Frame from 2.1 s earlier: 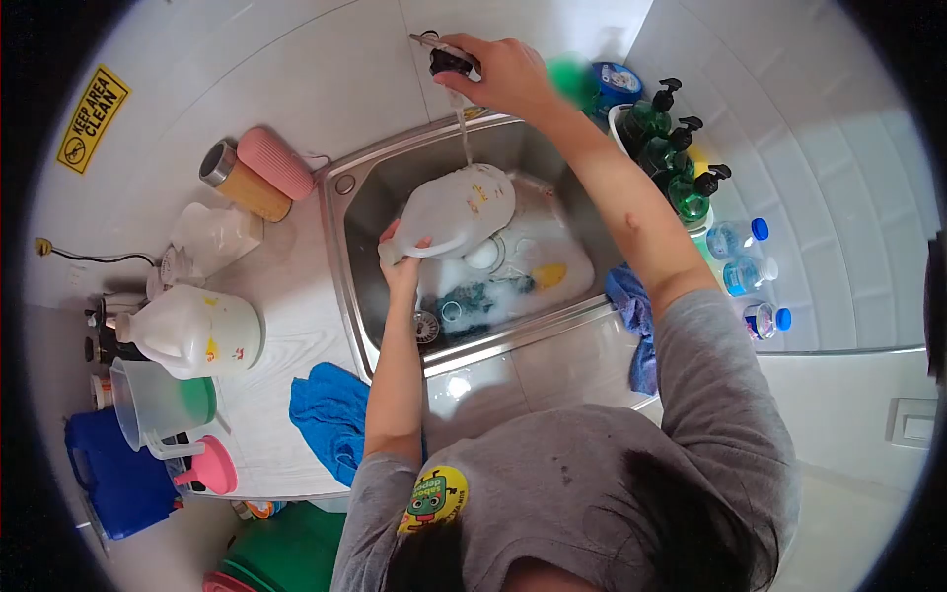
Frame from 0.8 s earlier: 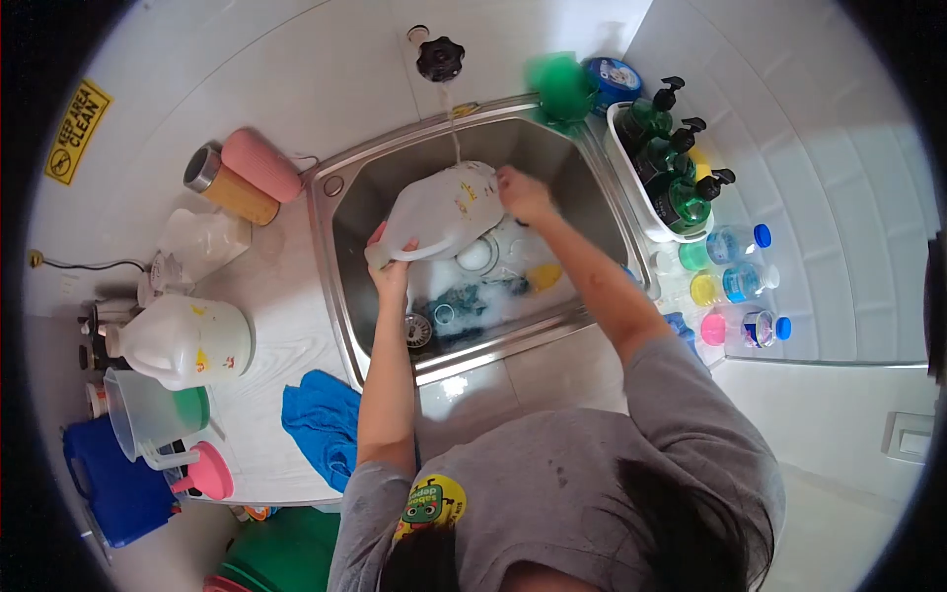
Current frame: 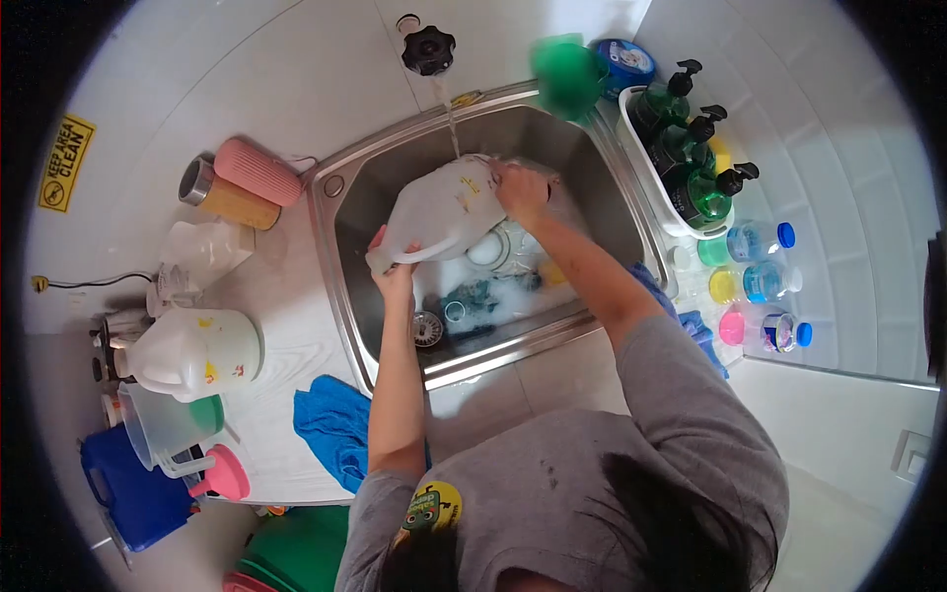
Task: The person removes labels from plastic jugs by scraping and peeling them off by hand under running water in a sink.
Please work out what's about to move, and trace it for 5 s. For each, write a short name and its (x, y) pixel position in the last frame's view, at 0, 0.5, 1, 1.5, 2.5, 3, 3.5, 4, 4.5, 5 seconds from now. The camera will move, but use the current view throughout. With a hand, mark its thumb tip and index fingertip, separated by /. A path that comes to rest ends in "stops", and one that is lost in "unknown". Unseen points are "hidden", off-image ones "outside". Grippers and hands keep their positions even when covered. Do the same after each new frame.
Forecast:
blue-handled scissors: (512, 178) (497, 178) (496, 182) (471, 191) (494, 187) (497, 179) (488, 201) (496, 196) (477, 198) (495, 194)
right hand: (498, 179)/(491, 162) (490, 187)/(477, 166) (489, 191)/(473, 175) (467, 199)/(449, 186) (492, 193)/(474, 172) (492, 194)/(479, 175) (480, 205)/(466, 184) (490, 202)/(476, 179) (470, 207)/(455, 184) (485, 202)/(472, 178)

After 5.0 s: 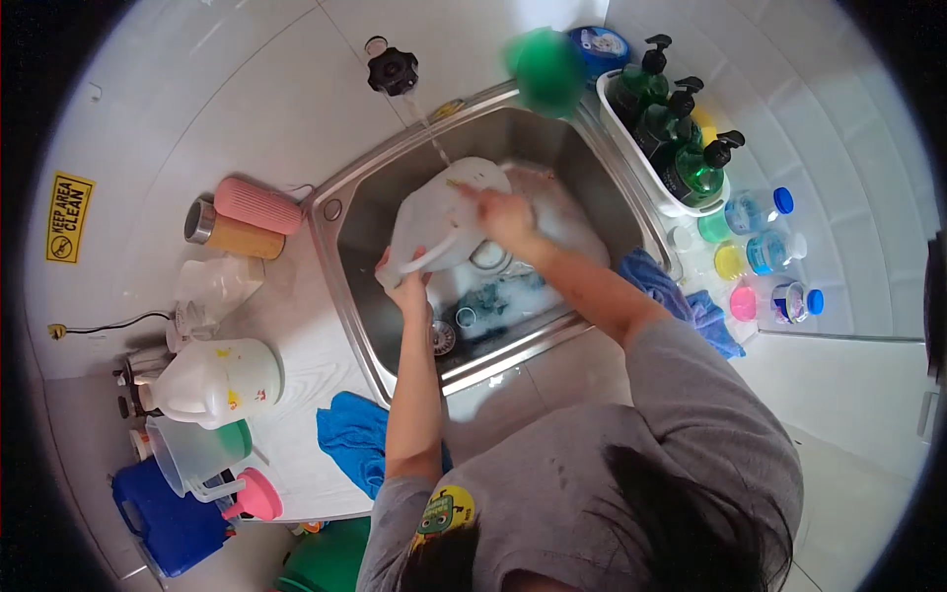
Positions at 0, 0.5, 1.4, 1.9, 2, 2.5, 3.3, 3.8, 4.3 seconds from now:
blue-handled scissors: (487, 198) (481, 191) (488, 186) (478, 185) (462, 201) (488, 182) (495, 182) (506, 187) (503, 191)
right hand: (478, 208)/(462, 186) (465, 207)/(457, 182) (502, 181)/(483, 169) (477, 186)/(457, 175) (461, 211)/(438, 200) (482, 198)/(468, 183) (495, 184)/(479, 172) (501, 196)/(487, 181) (489, 203)/(479, 180)

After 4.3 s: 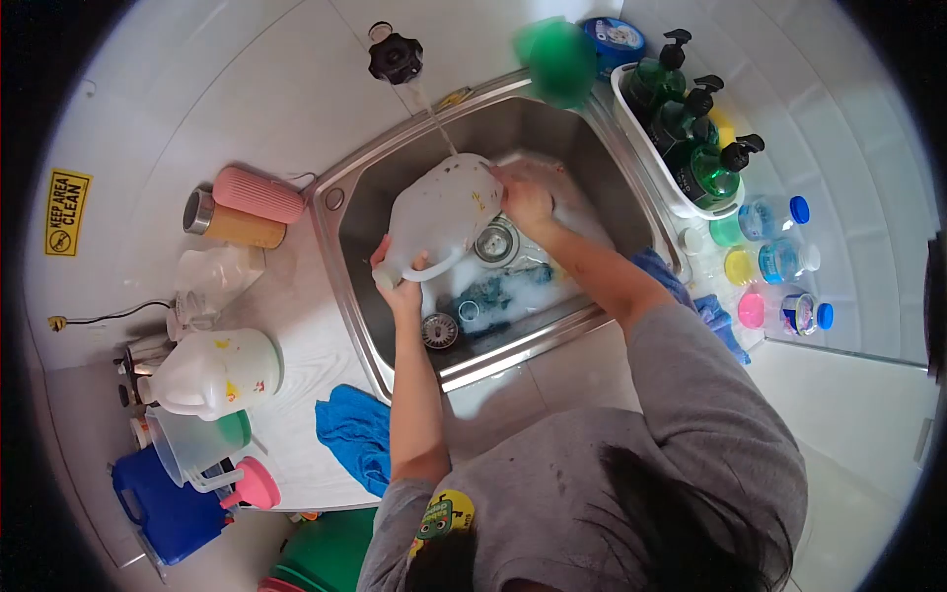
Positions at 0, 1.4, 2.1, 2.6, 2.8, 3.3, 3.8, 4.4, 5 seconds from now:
white translucent plastic jug: (442, 213) (432, 216) (433, 217) (435, 216) (441, 211) (476, 170) (450, 178) (453, 214) (453, 220)
blue-handled scissors: (511, 184) (487, 198) (473, 209) (470, 191) (470, 226) (557, 168) (548, 178) (525, 173) (494, 187)
left hand: (422, 260)/(387, 244) (403, 256)/(374, 256) (409, 248)/(380, 249) (412, 249)/(384, 247) (407, 246)/(382, 244) (454, 153)/(426, 144) (401, 186)/(378, 181) (421, 251)/(391, 232) (429, 260)/(403, 234)
right hand: (496, 195)/(486, 172) (480, 207)/(466, 189) (488, 196)/(474, 175) (466, 196)/(442, 177) (465, 236)/(439, 223) (560, 161)/(551, 146) (548, 167)/(541, 155) (511, 186)/(495, 170) (482, 195)/(464, 181)

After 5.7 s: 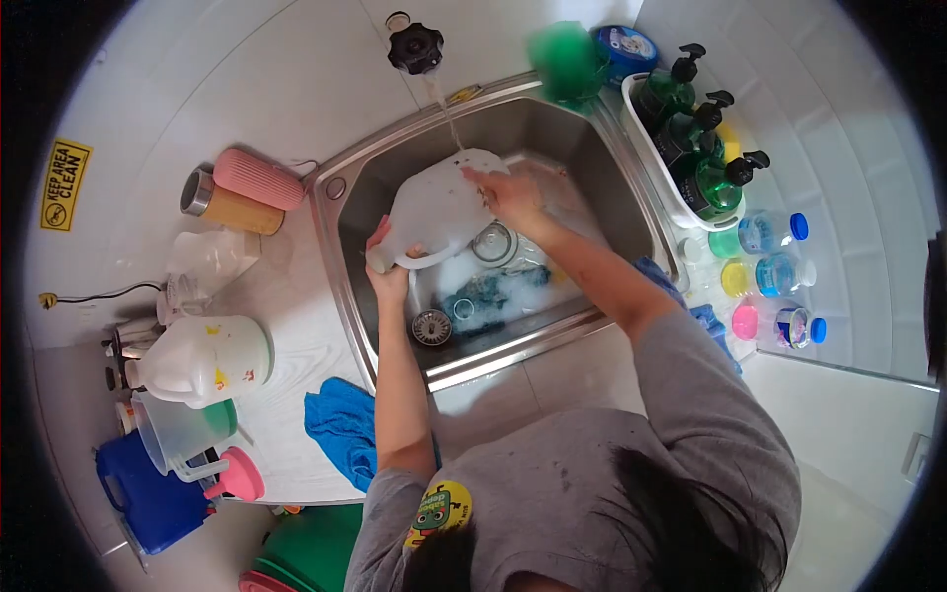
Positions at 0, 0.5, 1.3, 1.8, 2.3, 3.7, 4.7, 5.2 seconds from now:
blue-handled scissors: (493, 181) (497, 181) (479, 174) (500, 175) (488, 178) (512, 169) (482, 180) (506, 181)
left hand: (420, 250)/(390, 227) (427, 255)/(398, 229) (443, 258)/(429, 235) (422, 249)/(395, 228) (424, 248)/(395, 228) (416, 246)/(382, 230) (407, 248)/(375, 236) (400, 243)/(373, 240)
right hand: (488, 191)/(467, 172) (493, 192)/(468, 172) (492, 180)/(465, 162) (496, 181)/(474, 162) (490, 181)/(466, 164) (501, 176)/(485, 158) (484, 183)/(468, 167) (455, 205)/(441, 184)

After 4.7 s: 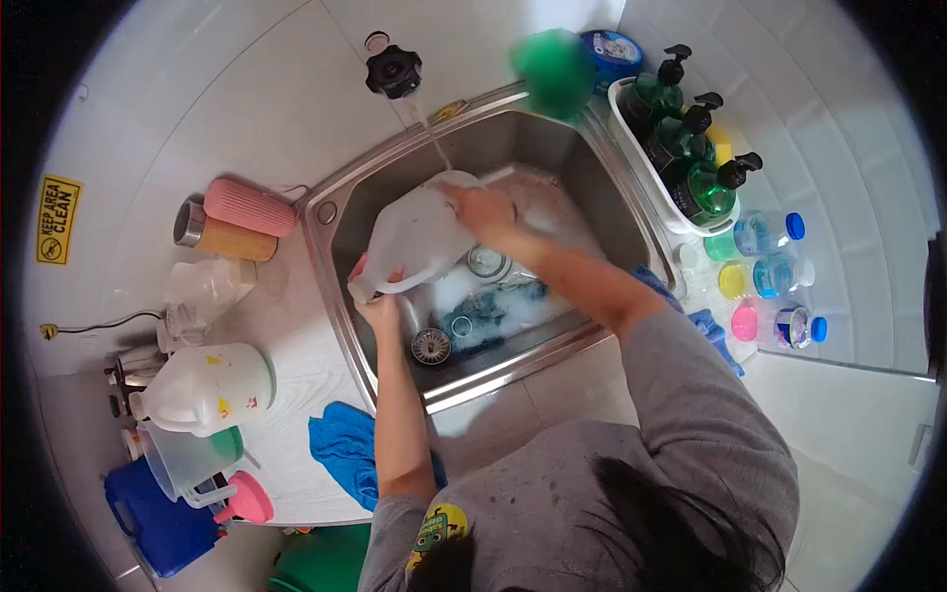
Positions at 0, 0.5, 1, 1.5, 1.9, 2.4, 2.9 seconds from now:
white translucent plastic jug: (422, 232) (426, 231) (426, 232) (461, 185) (455, 171) (432, 198) (407, 222)
blue-handled scissors: (472, 197) (496, 198) (468, 223) (547, 177) (537, 256) stops
left hand: (401, 270)/(368, 259) (394, 266)/(366, 264) (390, 268)/(368, 262) (442, 155)/(414, 143) (407, 139)/(384, 139) (358, 180)/(347, 171) (333, 194)/(322, 171)
right hand: (474, 200)/(458, 184) (446, 225)/(431, 204) (458, 228)/(442, 207) (548, 186)/(549, 176) (475, 135)/(473, 125) (522, 163)/(522, 165) (417, 136)/(423, 154)

